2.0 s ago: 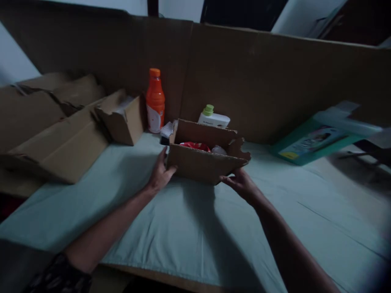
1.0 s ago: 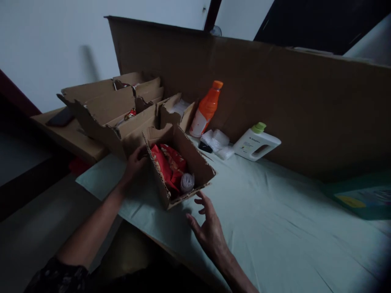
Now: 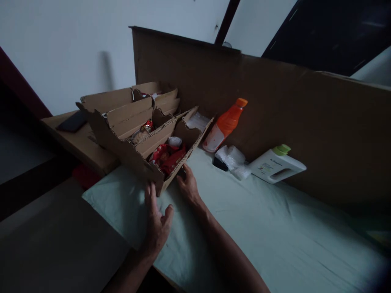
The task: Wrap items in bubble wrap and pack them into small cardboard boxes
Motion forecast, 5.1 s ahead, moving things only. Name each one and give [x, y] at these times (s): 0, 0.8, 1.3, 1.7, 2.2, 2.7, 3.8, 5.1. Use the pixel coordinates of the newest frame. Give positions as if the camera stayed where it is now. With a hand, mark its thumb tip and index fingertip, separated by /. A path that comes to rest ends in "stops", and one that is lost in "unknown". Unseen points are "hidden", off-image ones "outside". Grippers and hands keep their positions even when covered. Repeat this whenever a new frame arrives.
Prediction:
bubble wrap piece: [175, 142] [176, 139] [176, 139] [195, 140] [229, 142] [242, 155] hidden hidden
left hand: [167, 202]/[150, 182] [195, 178]/[202, 174] [194, 180]/[199, 180] stops
right hand: [178, 176]/[180, 161] [202, 175]/[200, 171] [189, 130]/[186, 130] unknown

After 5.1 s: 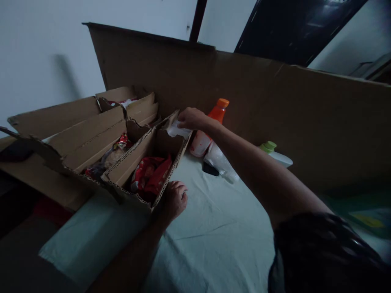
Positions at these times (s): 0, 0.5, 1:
bubble wrap sheet: hidden [186, 101] [233, 150]

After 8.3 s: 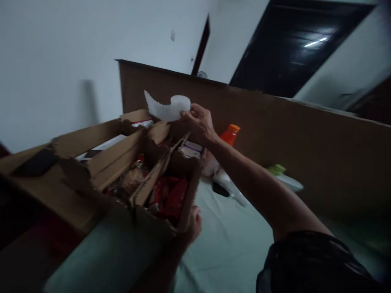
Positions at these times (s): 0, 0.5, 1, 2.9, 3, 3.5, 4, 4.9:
cardboard box with red packets: [168, 194] [168, 194] [168, 194] hidden outside [283, 273] [257, 258] [292, 259]
long bubble wrap strip: [167, 108] [266, 154] [248, 170] [277, 186] [277, 186] [277, 186] [262, 177] outside
right hand: [180, 108]/[181, 109] [269, 163]/[264, 156] [239, 175]/[245, 177] unknown

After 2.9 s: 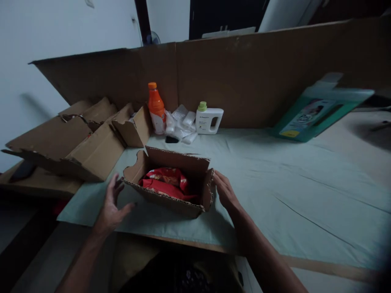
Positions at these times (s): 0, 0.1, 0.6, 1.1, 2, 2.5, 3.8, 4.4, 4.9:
cardboard box with red packets: hidden [171, 181] [181, 160] [185, 165] [183, 150] stops
long bubble wrap strip: [181, 116] [181, 116] [181, 116] [183, 114] [224, 169] [225, 167] [226, 187] [222, 183] [224, 199]
left hand: [135, 198]/[117, 173] [144, 198]/[133, 176] [164, 177]/[159, 165] [157, 182]/[159, 173] [146, 207]/[145, 184] [189, 236]/[193, 215] [162, 173]/[154, 160] [198, 221]/[211, 205] [209, 218]/[209, 203]

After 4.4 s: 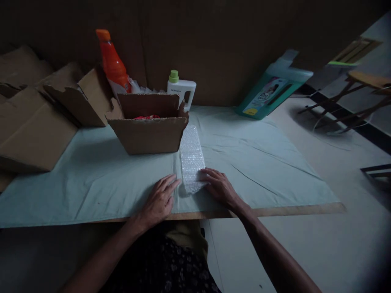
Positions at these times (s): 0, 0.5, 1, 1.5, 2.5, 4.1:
long bubble wrap strip: [192, 159] [193, 174] [193, 174] [189, 173] [192, 180] [202, 175]
left hand: [169, 196]/[181, 180] [179, 192]/[180, 179] [182, 204]/[187, 188] [184, 199]/[185, 185] [181, 185]/[179, 174] [138, 132]/[147, 130]
right hand: [209, 186]/[200, 183] [221, 191]/[214, 186] [197, 204]/[191, 202] [196, 201]/[191, 195] [196, 194]/[193, 187] [213, 179]/[212, 177]

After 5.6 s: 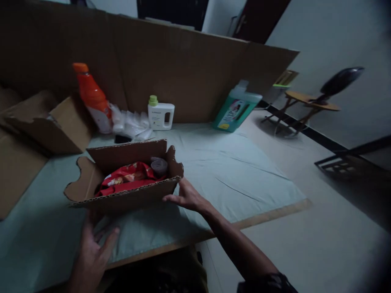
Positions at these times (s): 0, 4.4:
cardboard box with red packets: [127, 181] [227, 135]
left hand: [118, 221]/[100, 202] [19, 240]/outside
right hand: [163, 200]/[165, 170] [185, 179]/[185, 164]

